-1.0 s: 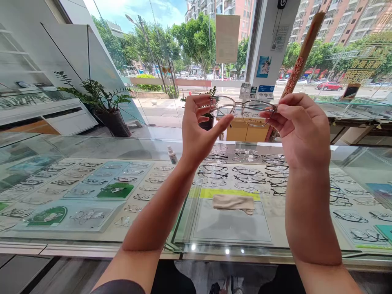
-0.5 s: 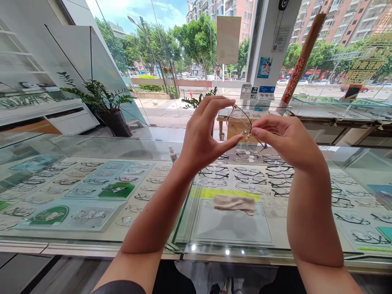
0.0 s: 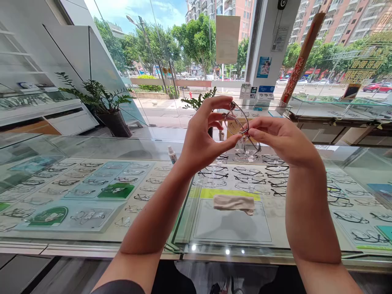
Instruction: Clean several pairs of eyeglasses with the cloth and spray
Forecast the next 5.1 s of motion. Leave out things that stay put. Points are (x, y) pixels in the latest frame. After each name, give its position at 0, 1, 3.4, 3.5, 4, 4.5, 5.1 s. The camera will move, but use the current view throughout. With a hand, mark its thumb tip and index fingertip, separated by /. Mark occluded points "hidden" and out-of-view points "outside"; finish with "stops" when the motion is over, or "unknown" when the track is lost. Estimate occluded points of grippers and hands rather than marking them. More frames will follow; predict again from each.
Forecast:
thin metal-framed eyeglasses: (241, 129) (239, 122) hidden hidden hidden hidden hidden
round eyeglasses with white tag: hidden hidden hidden hidden (247, 117) (242, 118) (230, 116)
left hand: (242, 138)/(235, 99) (245, 131)/(241, 141) unknown
right hand: (246, 131)/(244, 135) (242, 130)/(242, 133) (270, 121)/(288, 130) (270, 123)/(287, 130) (245, 133)/(256, 148) (229, 133)/(239, 146) (263, 115)/(258, 117)

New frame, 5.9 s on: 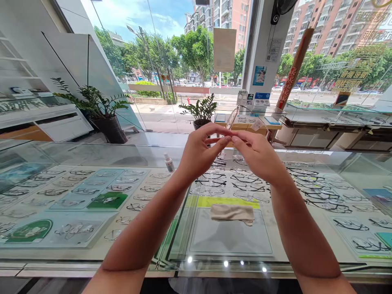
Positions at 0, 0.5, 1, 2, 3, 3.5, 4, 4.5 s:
round eyeglasses with white tag: (233, 124) (231, 121) (233, 120) (286, 98) (277, 100) (265, 108) (248, 120) (235, 128)
small spray bottle: (169, 163) (169, 163) (169, 163) (169, 163) (176, 156) (181, 153) (203, 136) (207, 134)
beige cleaning cloth: (232, 213) (232, 213) (232, 213) (249, 220) (214, 223) stops
left hand: (236, 138)/(233, 136) (234, 136)/(220, 130) (230, 133)/(220, 132) (246, 222)/(249, 217) (187, 156)/(166, 147) (186, 142)/(185, 149) (208, 116)/(209, 142) (212, 125)/(212, 129)
right hand: (230, 138)/(221, 136) (227, 143)/(218, 127) (223, 141)/(220, 125) (263, 122)/(260, 107) (259, 126)/(259, 111) (252, 129)/(249, 119) (238, 135)/(233, 130) (227, 141)/(223, 137)

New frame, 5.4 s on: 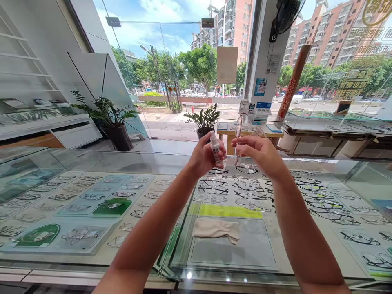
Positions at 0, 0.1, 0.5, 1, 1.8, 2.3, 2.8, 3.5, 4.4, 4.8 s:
round eyeglasses with white tag: (242, 139) (242, 139) (238, 142) (232, 148) (237, 140) (238, 140) (240, 138) (244, 137) (249, 135) (250, 134)
small spray bottle: (216, 148) (213, 150) (207, 150) (211, 146) (202, 143) (197, 141) (185, 156) (190, 164) stops
beige cleaning cloth: (216, 229) (216, 229) (216, 229) (216, 229) (216, 229) (216, 229) (216, 229) (216, 229) (225, 234) (226, 217)
left hand: (215, 134)/(221, 147) (210, 129)/(216, 152) (207, 128)/(210, 155) (215, 134)/(216, 153) (229, 145)/(221, 164) (198, 128)/(204, 141) (194, 155)/(190, 154) (193, 158)/(177, 147) (229, 239)/(230, 230) (233, 220)/(231, 213)
right hand: (235, 147)/(231, 144) (234, 147)/(230, 146) (232, 149)/(227, 149) (228, 148)/(223, 155) (237, 139)/(231, 143) (237, 139)/(231, 145) (240, 138)/(233, 144) (244, 135)/(237, 141) (251, 133)/(243, 138) (252, 133)/(244, 138)

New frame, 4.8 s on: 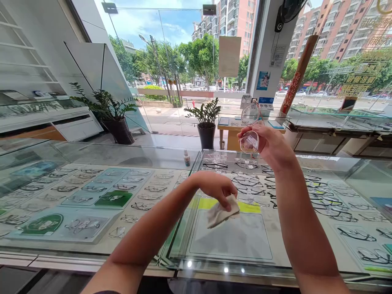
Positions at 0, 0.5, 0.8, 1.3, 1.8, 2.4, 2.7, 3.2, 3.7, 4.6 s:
round eyeglasses with white tag: (250, 128) (236, 139) (223, 146) (228, 141) (229, 141) (228, 141) (224, 148) (221, 142) (222, 140) (221, 144)
beige cleaning cloth: (223, 212) (215, 151) (211, 150) (210, 151) (208, 154) (207, 153) (210, 150) (214, 148) (211, 150) (213, 152)
left hand: (231, 215)/(228, 208) (216, 132)/(215, 136) (214, 131)/(216, 138) (212, 128)/(214, 135) (216, 133)/(219, 142) (217, 133)/(216, 143) (214, 130)/(217, 138) (219, 137)/(221, 135) (218, 133)/(221, 135) (223, 140)/(220, 136)
right hand: (252, 126)/(244, 132) (236, 136)/(228, 143) (221, 145)/(215, 152) (229, 140)/(223, 148) (230, 140)/(223, 146) (229, 141)/(224, 149) (223, 147)/(218, 155) (225, 143)/(219, 148) (222, 145)/(217, 146) (221, 149)/(216, 155)

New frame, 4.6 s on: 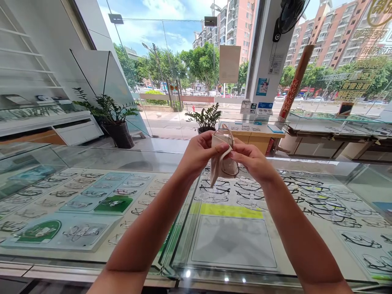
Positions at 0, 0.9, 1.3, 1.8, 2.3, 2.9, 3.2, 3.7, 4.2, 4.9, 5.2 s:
left hand: (229, 145)/(225, 141) (228, 140)/(224, 141) (225, 138)/(228, 139) (231, 146)/(226, 141) (219, 132)/(220, 144) (232, 148)/(226, 142) (224, 135)/(221, 145) (229, 148)/(226, 140) (219, 136)/(222, 144) (218, 132)/(222, 140) (228, 142)/(226, 137)
right hand: (227, 154)/(222, 160) (225, 154)/(219, 161) (226, 151)/(218, 152) (224, 155)/(218, 158) (222, 158)/(217, 164) (228, 153)/(225, 160) (225, 154)/(225, 163) (229, 151)/(227, 159) (228, 152)/(227, 161) (227, 151)/(225, 160) (228, 148)/(225, 156)

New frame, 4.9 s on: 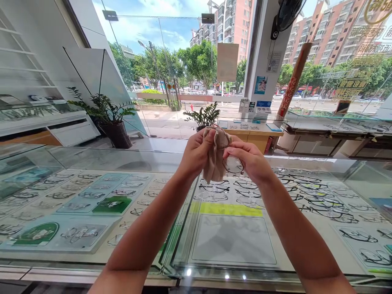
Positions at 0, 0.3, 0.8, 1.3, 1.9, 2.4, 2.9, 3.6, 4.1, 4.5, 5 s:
round eyeglasses with white tag: (228, 151) (227, 149) (228, 150) (229, 141) (239, 135) (237, 134) (234, 133) (237, 131) (237, 132) (235, 131) (239, 133)
beige cleaning cloth: (214, 155) (217, 151) (217, 151) (222, 155) (227, 160) (227, 159) (227, 160) (226, 160) (226, 159) (226, 159) (225, 163)
left hand: (216, 130)/(221, 139) (227, 140)/(225, 135) (219, 131)/(223, 134) (224, 136)/(227, 144) (229, 145)/(234, 154) (231, 143)/(233, 147) (233, 141)/(236, 149) (235, 142)/(234, 149) (240, 151)/(239, 144) (238, 142)/(237, 143) (236, 147)/(238, 150)
right hand: (226, 150)/(224, 159) (227, 147)/(224, 155) (225, 146)/(221, 151) (231, 140)/(225, 143) (242, 133)/(237, 136) (239, 135)/(234, 138) (234, 136)/(228, 137) (233, 136)/(223, 137) (235, 135)/(227, 136) (238, 133)/(222, 135) (241, 132)/(231, 134)

